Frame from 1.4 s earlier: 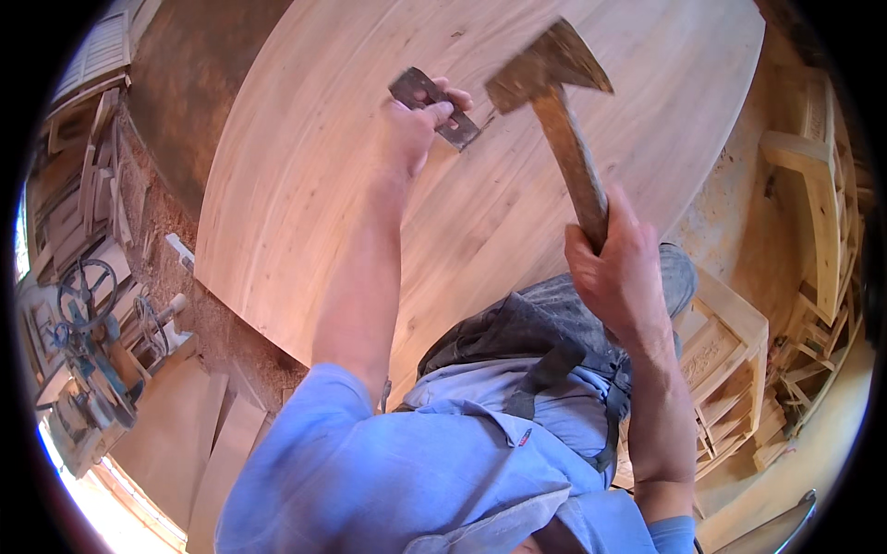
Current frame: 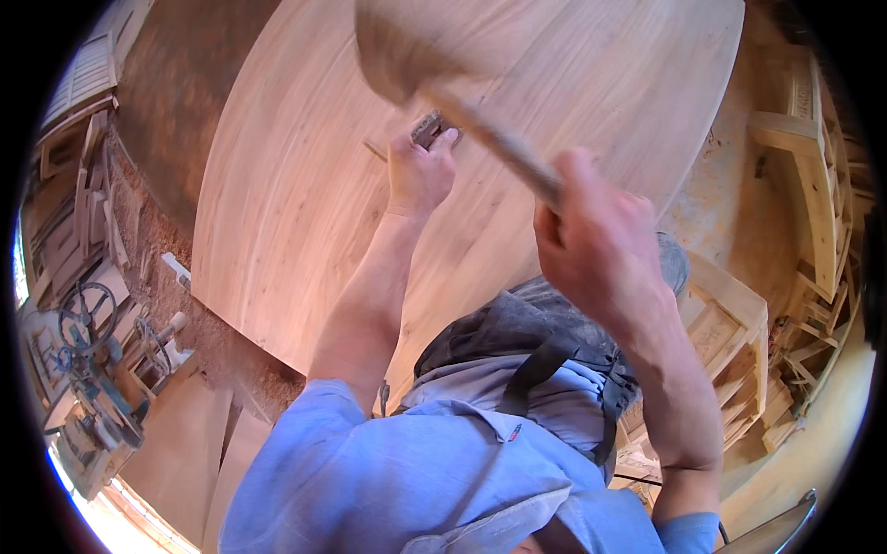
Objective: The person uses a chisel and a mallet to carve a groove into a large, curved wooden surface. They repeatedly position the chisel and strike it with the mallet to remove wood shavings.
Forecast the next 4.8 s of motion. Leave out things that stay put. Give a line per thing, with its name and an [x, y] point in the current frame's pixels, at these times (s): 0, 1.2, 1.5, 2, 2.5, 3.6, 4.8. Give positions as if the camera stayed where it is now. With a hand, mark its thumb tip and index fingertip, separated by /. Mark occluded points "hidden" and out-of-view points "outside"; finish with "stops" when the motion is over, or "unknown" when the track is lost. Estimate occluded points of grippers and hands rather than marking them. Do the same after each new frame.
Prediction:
hatchet with wooden handle: [464, 114] [580, 202] [577, 200] [572, 198] [573, 167] [596, 201] [609, 110]
flat slotted steel chisel blade: [431, 129] [431, 113] [431, 117] [440, 108] [443, 112] [430, 104] [446, 96]
left hand: [452, 128]/[456, 117] [449, 111]/[447, 94] [449, 115]/[450, 98] [454, 108]/[458, 93] [458, 112]/[463, 103] [448, 103]/[452, 88] [459, 100]/[464, 91]
right hand: [554, 207]/[567, 199] [579, 266]/[588, 256] [577, 266]/[587, 257] [574, 264]/[586, 255] [577, 252]/[589, 238] [584, 266]/[593, 265] [599, 212]/[613, 201]

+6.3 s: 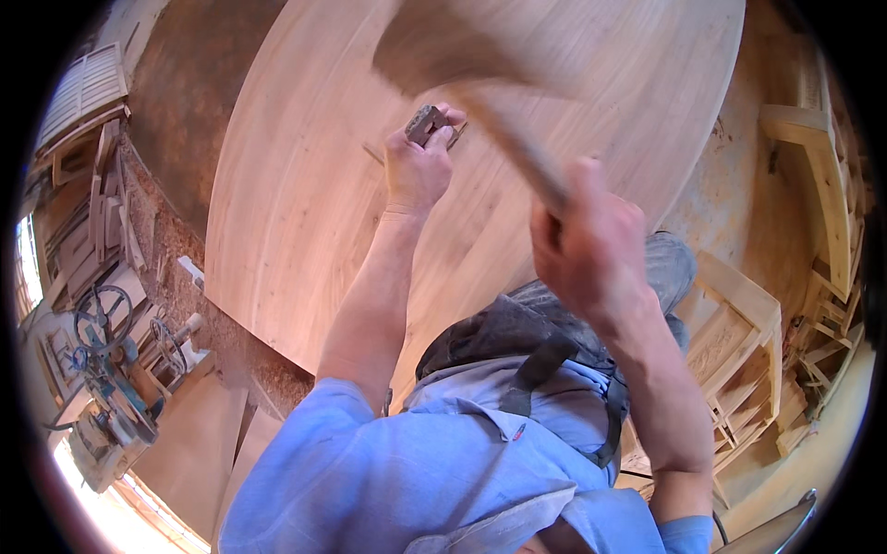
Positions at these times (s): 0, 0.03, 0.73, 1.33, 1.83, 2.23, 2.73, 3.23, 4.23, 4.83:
hatchet with wooden handle: [492, 118] [458, 125] [587, 200] [581, 197] [437, 117] [519, 125] [570, 198] [569, 198] [569, 196] [555, 162]
flat slotted steel chisel blade: [430, 126] [424, 130] [408, 117] [415, 117] [418, 134] [411, 125] [408, 117] [456, 125] [417, 116] [424, 129]
left hand: [444, 129]/[450, 116] [444, 129]/[449, 116] [414, 106]/[412, 92] [429, 117]/[426, 100] [436, 126]/[443, 117] [424, 121]/[421, 107] [404, 101]/[403, 89] [450, 145]/[447, 129] [429, 106]/[420, 82] [443, 126]/[433, 105]
right hand: [546, 204]/[559, 190] [536, 200]/[548, 186] [583, 268]/[591, 264] [579, 266]/[589, 261] [530, 185]/[534, 170] [564, 220]/[576, 207] [573, 263]/[583, 255] [571, 259]/[578, 251] [570, 259]/[577, 250] [565, 251]/[576, 235]

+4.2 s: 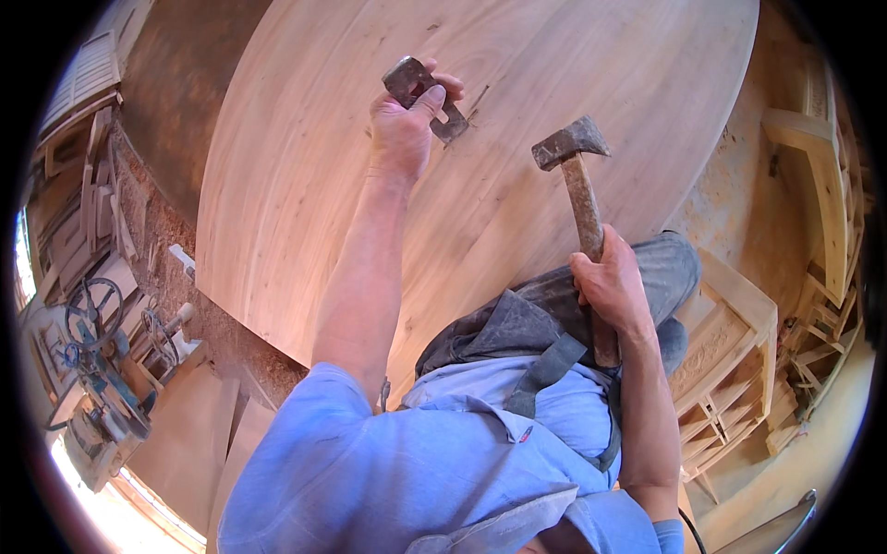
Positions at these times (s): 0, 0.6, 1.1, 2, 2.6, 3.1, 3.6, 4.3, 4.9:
hatchet with wooden handle: [581, 191] [571, 156] [491, 123] [587, 195] [580, 193] [584, 194] [616, 198] [636, 203] [593, 219]
flat slotted steel chisel blade: [425, 100] [433, 114] [429, 121] [481, 177] [470, 129] outside [389, 11] [406, 29] [370, 21]
left hand: [440, 89]/[430, 64] [454, 112]/[443, 89] [452, 122]/[459, 106] [476, 180]/[507, 168] [454, 131]/[464, 110] [384, 12]/outside [360, 38]/[357, 10] [372, 40]/[365, 16] [369, 24]/[362, 6]
right hand: [580, 256]/[585, 247] [578, 249]/[590, 233] [571, 217]/[578, 208] [584, 264]/[599, 253] [582, 255]/[589, 246] [584, 254]/[588, 249] [612, 245]/[625, 242] [616, 222]/[633, 214] [583, 256]/[591, 259]

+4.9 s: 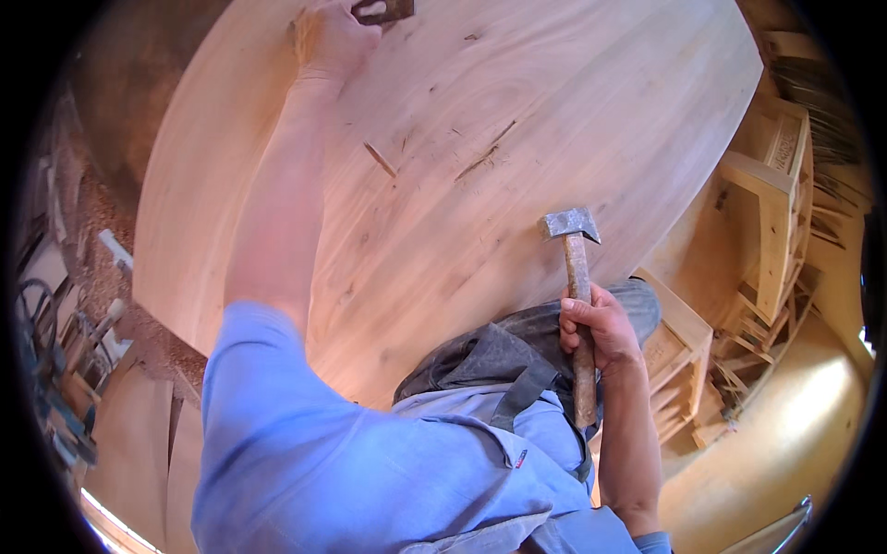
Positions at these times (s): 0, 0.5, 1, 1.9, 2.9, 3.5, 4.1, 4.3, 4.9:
hatchet with wooden handle: [577, 266] [579, 269] [581, 270] [577, 259] [579, 193] [580, 250] [574, 249] [571, 248] [602, 205]
flat slotted steel chisel blade: [384, 10] [414, 124] [417, 142] [429, 145] [430, 162] [441, 165] [431, 136] [431, 137] [438, 139]
left hand: [382, 14]/outside [414, 114]/[412, 96] [423, 140]/[415, 133] [446, 153]/[437, 152] [442, 168]/[440, 160] [453, 164]/[447, 153] [442, 140]/[437, 144] [443, 140]/[439, 145] [449, 145]/[441, 147]
right hand: [566, 300]/[569, 300] [568, 300]/[569, 297] [570, 300]/[570, 294] [559, 297]/[564, 291] [593, 276]/[608, 270] [570, 290]/[575, 286] [561, 293]/[564, 286] [561, 291]/[564, 283] [589, 272]/[601, 258]

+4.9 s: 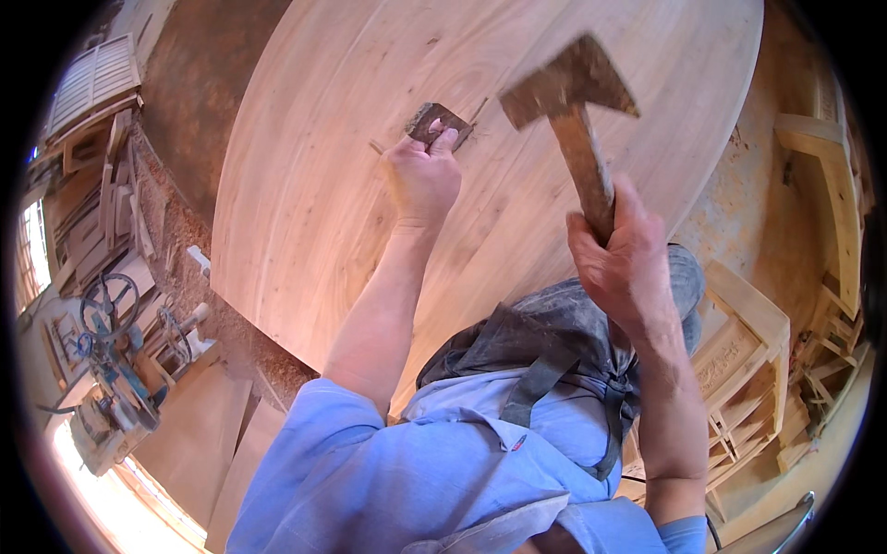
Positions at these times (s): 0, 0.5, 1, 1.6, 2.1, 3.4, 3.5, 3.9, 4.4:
hatchet with wooden handle: [579, 145] [485, 126] [599, 219] [592, 215] [597, 120] [598, 218] [599, 219] [595, 215] [500, 110]
left hand: [448, 130]/[444, 134] [461, 137]/[458, 133] [450, 130]/[442, 132] [457, 121]/[449, 124] [458, 131]/[452, 135] [460, 123]/[453, 128] [459, 124]/[454, 128] [461, 121]/[455, 126] [463, 121]/[459, 119]
right hand: [581, 220]/[597, 205] [551, 189]/[557, 176] [596, 264]/[600, 256] [589, 261]/[596, 257] [597, 201]/[614, 188] [594, 267]/[604, 258] [595, 266]/[606, 258] [594, 265]/[606, 255] [561, 179]/[573, 170]

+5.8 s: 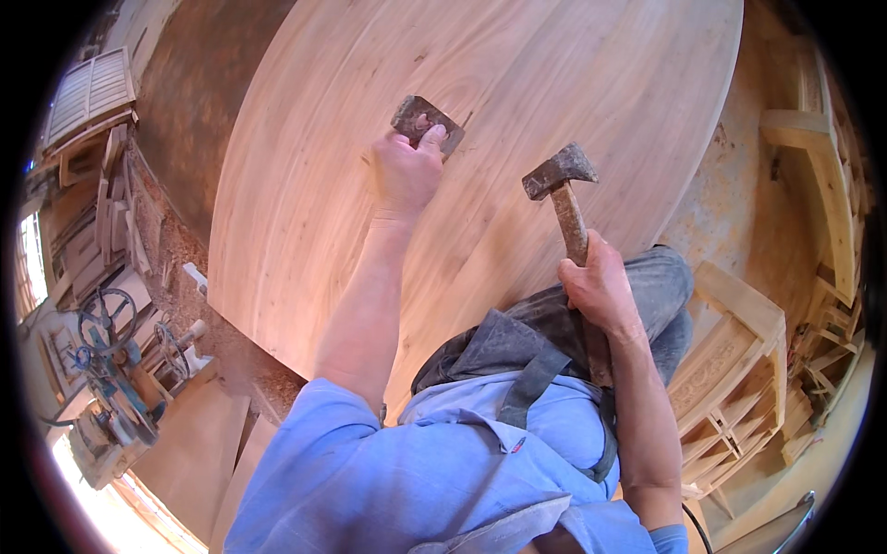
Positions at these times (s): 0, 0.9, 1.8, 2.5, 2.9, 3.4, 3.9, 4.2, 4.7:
hatchet with wooden handle: [568, 215] [564, 213] [507, 143] [478, 154] [600, 220] [565, 220] [464, 166] [583, 199] [591, 184]
flat slotted steel chisel blade: [427, 126] [434, 137] [450, 146] [444, 154] [431, 130] [429, 151] [435, 169] [373, 179] [417, 105]
left hand: [440, 125]/[433, 141] [444, 140]/[438, 141] [460, 141]/[459, 138] [456, 148]/[449, 144] [448, 138]/[443, 135] [437, 154]/[438, 142] [447, 158]/[444, 149] [382, 174]/[381, 170] [421, 108]/[421, 99]
right hand: [569, 260]/[574, 254] [567, 261]/[576, 253] [554, 210]/[565, 200] [534, 216]/[544, 199] [589, 265]/[597, 257] [572, 272]/[582, 261] [523, 225]/[532, 213] [577, 242]/[583, 240] [577, 198]/[591, 159]

